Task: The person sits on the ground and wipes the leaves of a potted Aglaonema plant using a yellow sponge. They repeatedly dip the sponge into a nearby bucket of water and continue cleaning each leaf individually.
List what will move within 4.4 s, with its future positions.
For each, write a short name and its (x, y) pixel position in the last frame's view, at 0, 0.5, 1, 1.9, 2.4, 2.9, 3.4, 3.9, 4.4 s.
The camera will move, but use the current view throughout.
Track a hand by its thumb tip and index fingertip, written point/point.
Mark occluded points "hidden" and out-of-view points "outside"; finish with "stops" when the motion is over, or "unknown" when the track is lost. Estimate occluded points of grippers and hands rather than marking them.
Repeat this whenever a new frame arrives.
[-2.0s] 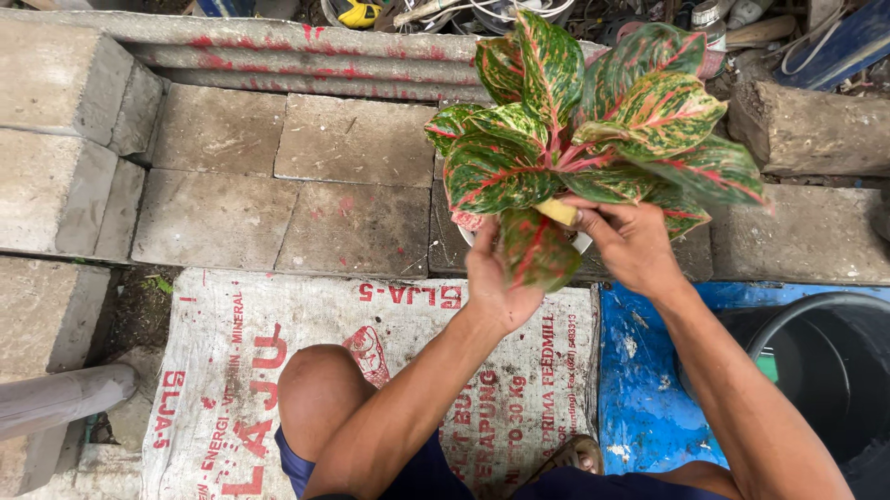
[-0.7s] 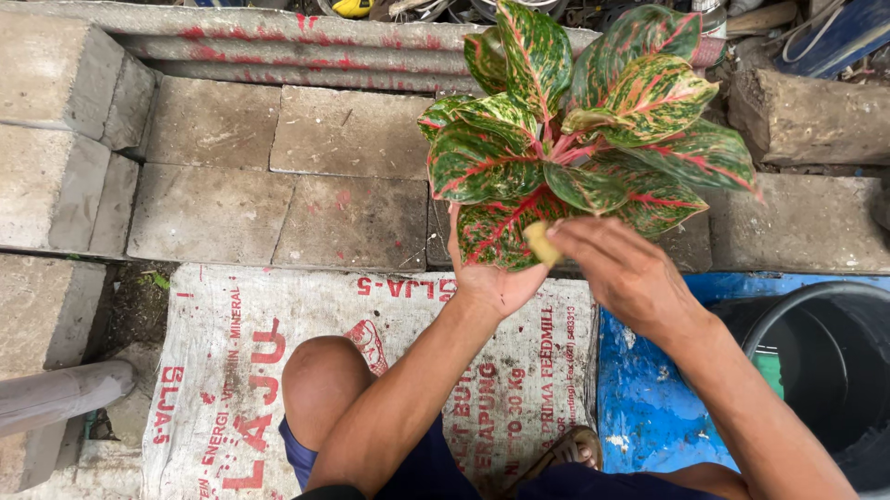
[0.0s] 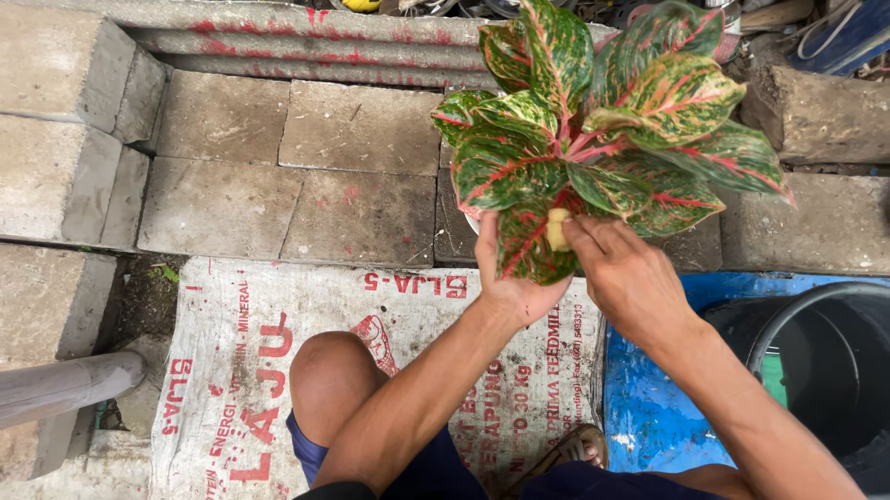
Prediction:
yellow sponge: (558, 229) (518, 264) (571, 261) (724, 234) (717, 290) (602, 182) (575, 153) (576, 155) (581, 134)
left hand: (487, 205)/(548, 193) (497, 214)/(549, 211) (506, 214)/(549, 206) (566, 257)/(596, 196) (597, 248)/(601, 176) (529, 162)/(534, 172) (516, 154)/(535, 160) (508, 174)/(526, 177) (513, 188)/(543, 161)
right hand: (587, 272)/(556, 232) (554, 297)/(528, 260) (599, 288)/(575, 255) (763, 256)/(750, 225) (735, 290)/(705, 263) (584, 208)/(618, 184) (568, 176)/(586, 153) (573, 173)/(588, 149) (583, 170)/(599, 144)

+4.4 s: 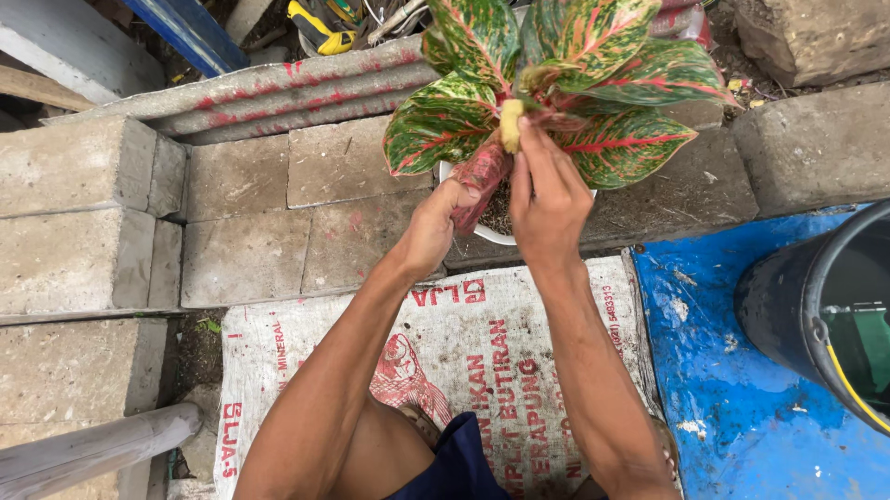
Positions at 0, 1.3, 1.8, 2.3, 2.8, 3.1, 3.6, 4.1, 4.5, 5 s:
yellow sponge: (510, 125) (476, 159) (444, 192) (513, 167) (526, 153) (534, 145) (493, 168) (532, 185) (522, 156) (482, 158)
left hand: (468, 191)/(498, 160) (410, 148)/(490, 151) (398, 138)/(491, 134) (451, 165)/(489, 145) (528, 225)/(513, 129) (522, 153)/(519, 121) (479, 115)/(492, 131) (481, 119)/(496, 118) (483, 122)/(509, 134) (468, 119)/(498, 136)
right hand: (525, 157)/(529, 128) (496, 184)/(479, 156) (477, 209)/(462, 190) (518, 188)/(520, 166) (531, 181)/(532, 155) (521, 163)/(534, 145) (499, 181)/(503, 161) (531, 186)/(538, 165) (523, 181)/(527, 158) (495, 190)/(489, 167)

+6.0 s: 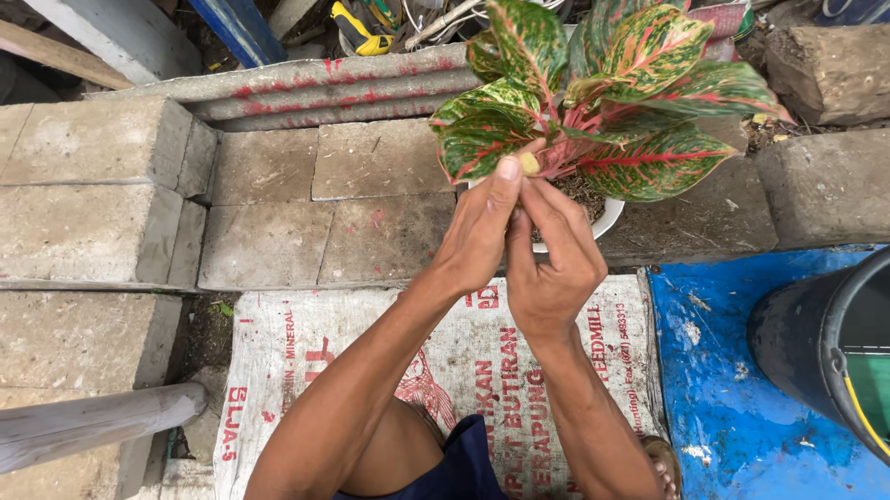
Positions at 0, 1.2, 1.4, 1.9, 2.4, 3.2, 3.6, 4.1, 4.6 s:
yellow sponge: (528, 164) (765, 300) (789, 315) (814, 302) (837, 291) (700, 250) (735, 173) (689, 147) (565, 142)
left hand: (504, 165)/(536, 146) (516, 215)/(520, 187) (514, 209)/(515, 187) (507, 232)/(526, 202) (543, 291)/(556, 268) (559, 255)/(581, 272) (539, 211)/(559, 201) (587, 156)/(575, 157) (563, 184)/(545, 160)
right hand: (521, 209)/(530, 184) (782, 317)/(805, 298) (809, 330)/(839, 326) outside (888, 314)/(876, 262) (732, 257)/(717, 229) (762, 175)/(750, 143) (721, 164)/(707, 127) (593, 147)/(574, 128)

